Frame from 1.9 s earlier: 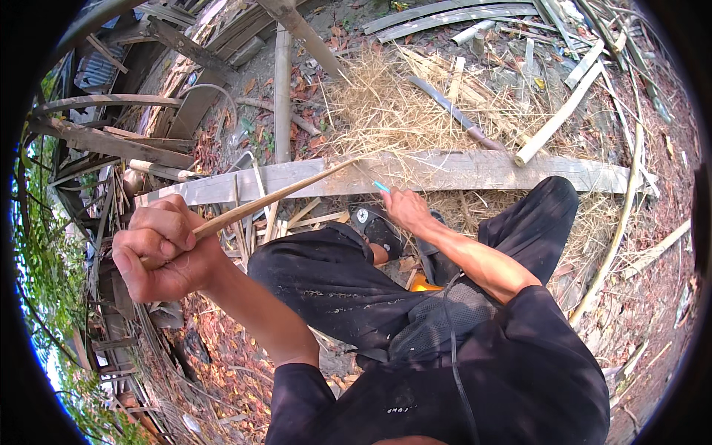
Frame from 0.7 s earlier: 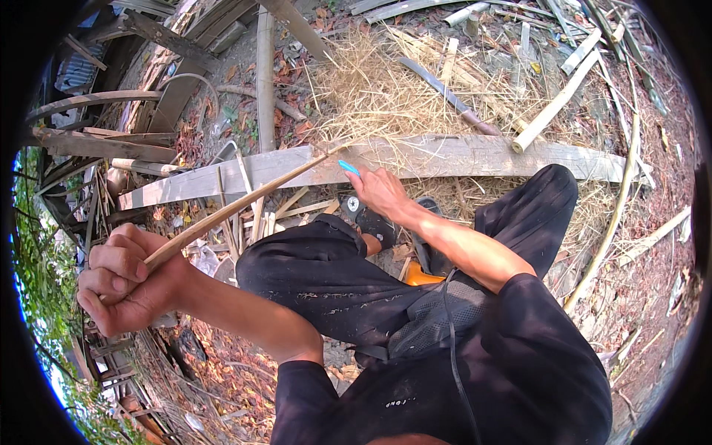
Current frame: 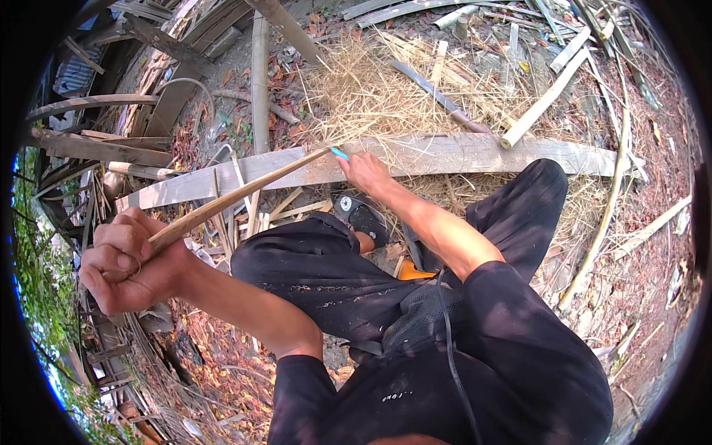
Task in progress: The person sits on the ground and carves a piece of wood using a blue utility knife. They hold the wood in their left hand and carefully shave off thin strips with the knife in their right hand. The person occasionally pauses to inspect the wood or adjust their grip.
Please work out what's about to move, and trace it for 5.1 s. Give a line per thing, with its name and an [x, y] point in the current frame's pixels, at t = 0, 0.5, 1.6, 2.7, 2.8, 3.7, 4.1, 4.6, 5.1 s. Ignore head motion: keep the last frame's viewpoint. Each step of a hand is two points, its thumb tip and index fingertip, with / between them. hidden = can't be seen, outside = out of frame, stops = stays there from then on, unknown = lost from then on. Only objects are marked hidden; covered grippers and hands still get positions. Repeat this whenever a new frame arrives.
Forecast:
long flat wooden strip: [234, 196] [237, 195] [233, 199] [275, 226] [274, 232] [288, 235] [261, 256] [239, 235] [239, 231]
blue-handled utility knife: [339, 154] [350, 151] [295, 202] [331, 226] [347, 190] [358, 253] [320, 235] [271, 247] [283, 221]
left hand: [85, 277]/[117, 272] [85, 252]/[122, 250] [95, 307]/[139, 294] [195, 394]/[197, 351] [209, 398]/[210, 356] [252, 420]/[247, 381] [183, 359]/[195, 341] [116, 295]/[161, 291] [120, 309]/[163, 293]
right hand: [338, 164]/[352, 168] [354, 147]/[358, 168] [305, 209]/[320, 214] [338, 229]/[351, 223] [357, 201]/[372, 200] [364, 265]/[381, 265] [349, 247]/[369, 242] [293, 261]/[312, 257] [306, 247]/[325, 252]

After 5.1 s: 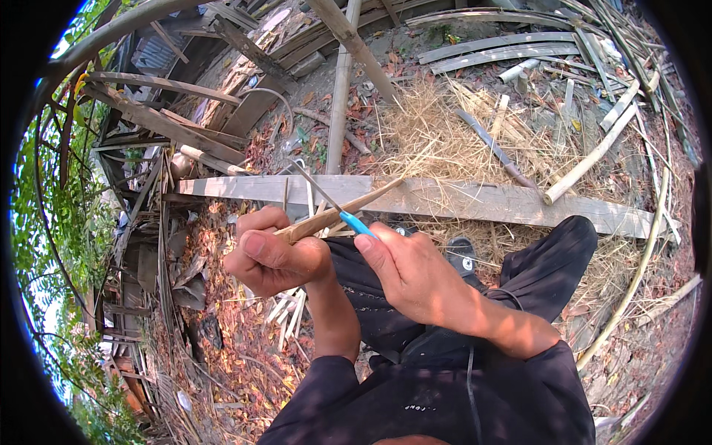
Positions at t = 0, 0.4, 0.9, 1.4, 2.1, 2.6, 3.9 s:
long flat wooden strip: [332, 215] [321, 228] [328, 216] [323, 216] [298, 245] [315, 237] [326, 220]
blue-handled utility knife: [353, 222] [399, 222] [354, 226] [356, 228] [365, 242] [395, 212] [366, 220]
left hand: [236, 237]/[261, 242] [224, 239]/[256, 246] [234, 232]/[258, 236] [224, 238]/[251, 236] [226, 269]/[247, 257] [233, 253]/[251, 251] [204, 253]/[226, 254]
right hand: [365, 242]/[376, 252] [397, 247]/[410, 246] [364, 247]/[379, 254] [366, 238]/[383, 247] [358, 252]/[376, 254] [401, 225]/[413, 242] [376, 225]/[391, 236]

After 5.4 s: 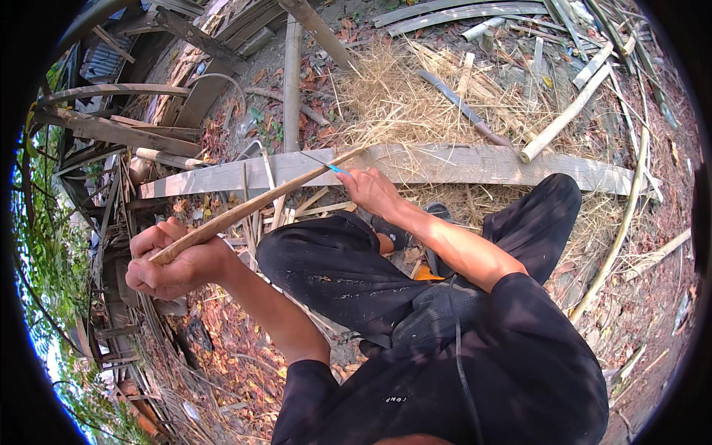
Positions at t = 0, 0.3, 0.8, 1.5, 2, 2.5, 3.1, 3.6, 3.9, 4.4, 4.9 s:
long flat wooden strip: [254, 205] [250, 215] [245, 174] [261, 154] [259, 169] [241, 178] [245, 150] [244, 134] [247, 136] [253, 134] [259, 134]
blue-handled utility knife: [336, 170] [351, 173] [427, 208] [358, 160] [366, 151] [351, 136] [383, 150] [372, 164] [348, 153] [357, 156] [361, 152]
left hand: [128, 262]/[149, 259] [137, 250]/[160, 252] [115, 174]/[141, 182] [118, 146]/[140, 159] [115, 170]/[141, 174] [110, 212]/[125, 212] [109, 153]/[126, 160] [112, 123]/[131, 138] [108, 132]/[127, 142] [109, 127]/[128, 133] [108, 128]/[130, 133]
right hand: [341, 176]/[357, 184] [356, 180]/[370, 188] [425, 205]/[436, 209] [357, 160]/[372, 173] [374, 140]/[381, 152] [353, 142]/[371, 167] [387, 149]/[392, 172] [373, 167]/[385, 182] [358, 157]/[369, 178] [361, 159]/[373, 178] [359, 154]/[372, 172]

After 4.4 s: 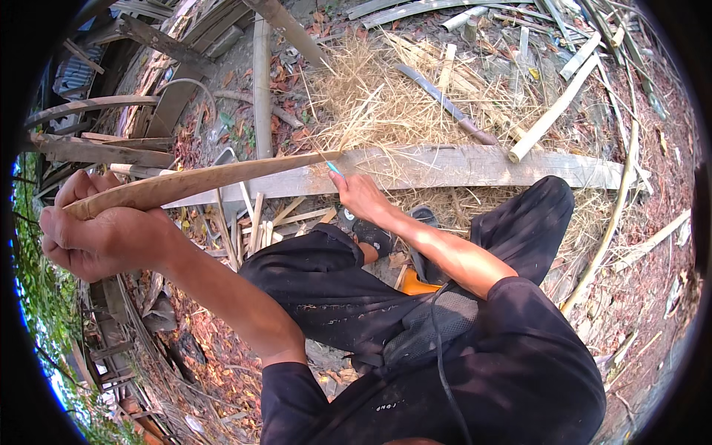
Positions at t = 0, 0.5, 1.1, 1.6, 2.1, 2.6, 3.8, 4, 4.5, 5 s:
long flat wooden strip: [206, 178] [213, 176] [201, 185] [194, 189] [195, 198] [208, 204] [204, 217] [217, 227] [198, 256] [211, 249]
blue-handled utility knife: [333, 168] [337, 162] [352, 156] [272, 169] [358, 170] [392, 187] [331, 184] [321, 179] [305, 196] [286, 201]
left hand: [47, 209]/[69, 203] [47, 209]/[71, 204] [50, 205]/[77, 190] [47, 207]/[82, 203] [53, 209]/[84, 205] [47, 242]/[83, 230] [58, 277]/[93, 277] [56, 294]/[91, 288] [68, 298]/[103, 290] [67, 294]/[106, 290]
right hand: [338, 172]/[352, 189] [335, 165]/[350, 183] [350, 150]/[353, 168] [279, 181]/[296, 189] [359, 165]/[369, 175] [385, 186]/[395, 194] [339, 191]/[355, 207] [328, 193]/[344, 209] [327, 208]/[343, 219] [311, 215]/[327, 222]

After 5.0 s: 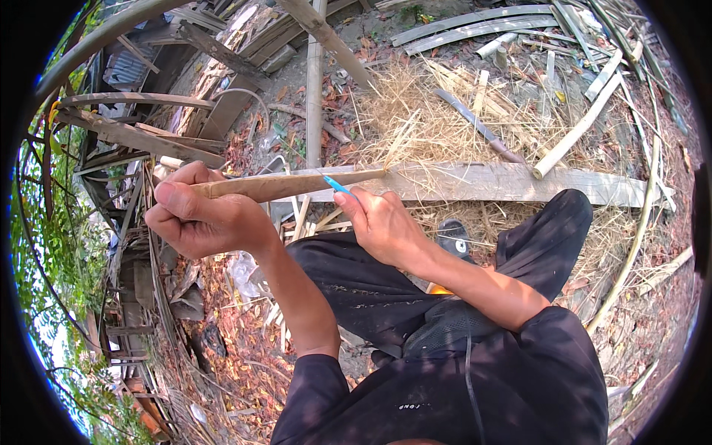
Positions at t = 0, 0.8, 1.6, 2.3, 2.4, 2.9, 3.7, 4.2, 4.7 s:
long flat wooden strip: [284, 186] [274, 182] [267, 188] [261, 192] [264, 193] [272, 208] [276, 186] [279, 180] [282, 170]
blue-handled utility knife: [336, 186] [343, 183] [364, 188] [358, 185] [376, 183] [354, 195] [404, 191] [368, 187] [379, 182]
left hand: [154, 190]/[186, 202] [143, 192]/[174, 198] [146, 194]/[170, 200] [145, 201]/[173, 205] [142, 202]/[170, 206] [159, 213]/[185, 218] [144, 183]/[177, 187] [142, 178]/[174, 188] [143, 155]/[173, 167]
right hand: [356, 196]/[368, 210] [347, 191]/[366, 208] [376, 197]/[390, 214] [361, 194]/[377, 206] [376, 195]/[392, 208] [360, 200]/[378, 214] [405, 191]/[415, 205] [372, 188]/[388, 204] [382, 178]/[396, 197]

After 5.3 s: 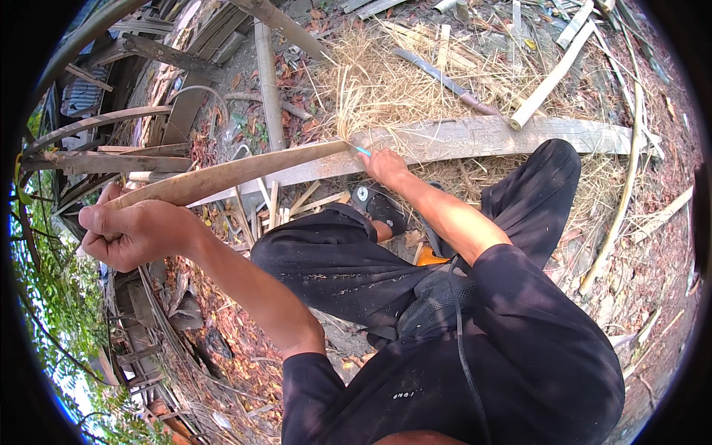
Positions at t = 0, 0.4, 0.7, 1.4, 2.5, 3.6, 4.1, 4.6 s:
long flat wooden strip: [226, 175] [229, 183] [216, 181] [197, 168] [198, 170] [230, 163] [238, 158] [234, 166]
blue-handled utility knife: [364, 151] [337, 129] [263, 165] [279, 165] [252, 167] [359, 160] [355, 150] [352, 145]
left hand: [82, 216]/[107, 211] [87, 235]/[116, 227] [82, 218]/[119, 217] [81, 193]/[116, 188] [77, 200]/[108, 192] [72, 199]/[102, 196] [72, 193]/[101, 195] [72, 209]/[100, 206]
right hand: [361, 156]/[376, 162] [342, 139]/[348, 157] [273, 185]/[290, 182] [289, 179]/[304, 179] [276, 180]/[295, 180] [359, 165]/[367, 171] [356, 150]/[365, 162] [353, 151]/[364, 161]

